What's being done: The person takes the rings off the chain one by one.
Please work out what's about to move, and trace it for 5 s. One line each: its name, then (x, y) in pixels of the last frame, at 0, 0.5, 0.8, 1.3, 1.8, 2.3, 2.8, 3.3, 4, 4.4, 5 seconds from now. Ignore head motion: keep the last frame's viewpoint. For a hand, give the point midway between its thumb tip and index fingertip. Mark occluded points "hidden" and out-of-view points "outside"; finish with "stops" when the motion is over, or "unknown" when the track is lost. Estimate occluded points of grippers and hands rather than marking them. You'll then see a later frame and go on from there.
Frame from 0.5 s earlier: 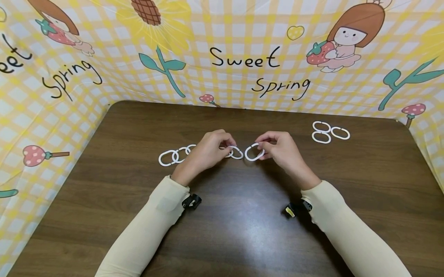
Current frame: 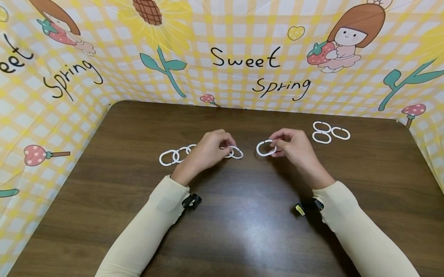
white plastic ring: (266, 148) (288, 144) (301, 141) (325, 140) (340, 142) stops
right hand: (264, 141) (286, 138) (298, 137) (323, 136) (335, 138) (339, 142) (338, 142) (338, 141) (342, 138) (333, 132) (304, 131)

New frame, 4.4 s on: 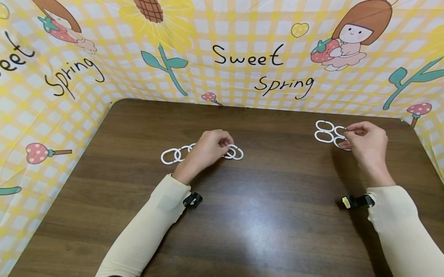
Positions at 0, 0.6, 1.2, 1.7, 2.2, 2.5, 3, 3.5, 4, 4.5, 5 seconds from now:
right hand: (336, 131) (307, 130) (272, 140) (252, 146) (238, 146) (234, 147) (231, 147) (232, 147) (235, 147) stops

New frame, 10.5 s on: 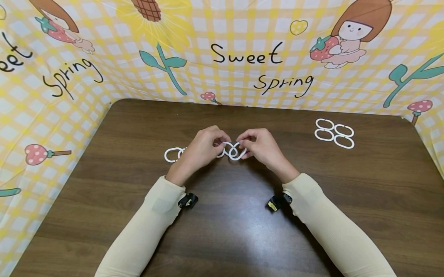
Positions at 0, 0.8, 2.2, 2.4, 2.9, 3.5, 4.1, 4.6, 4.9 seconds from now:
white plastic ring: (237, 151) (239, 151) (297, 139) (309, 140) (328, 145) stops
right hand: (231, 142) (232, 142) (294, 133) (304, 135) (322, 140) (328, 143) stops

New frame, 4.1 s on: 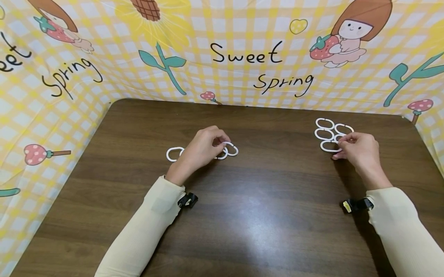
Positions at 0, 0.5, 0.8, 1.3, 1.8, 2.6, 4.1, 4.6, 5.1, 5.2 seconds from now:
right hand: (328, 143) (328, 142) (328, 142) (329, 143) (320, 138) (273, 139) (232, 147) stops

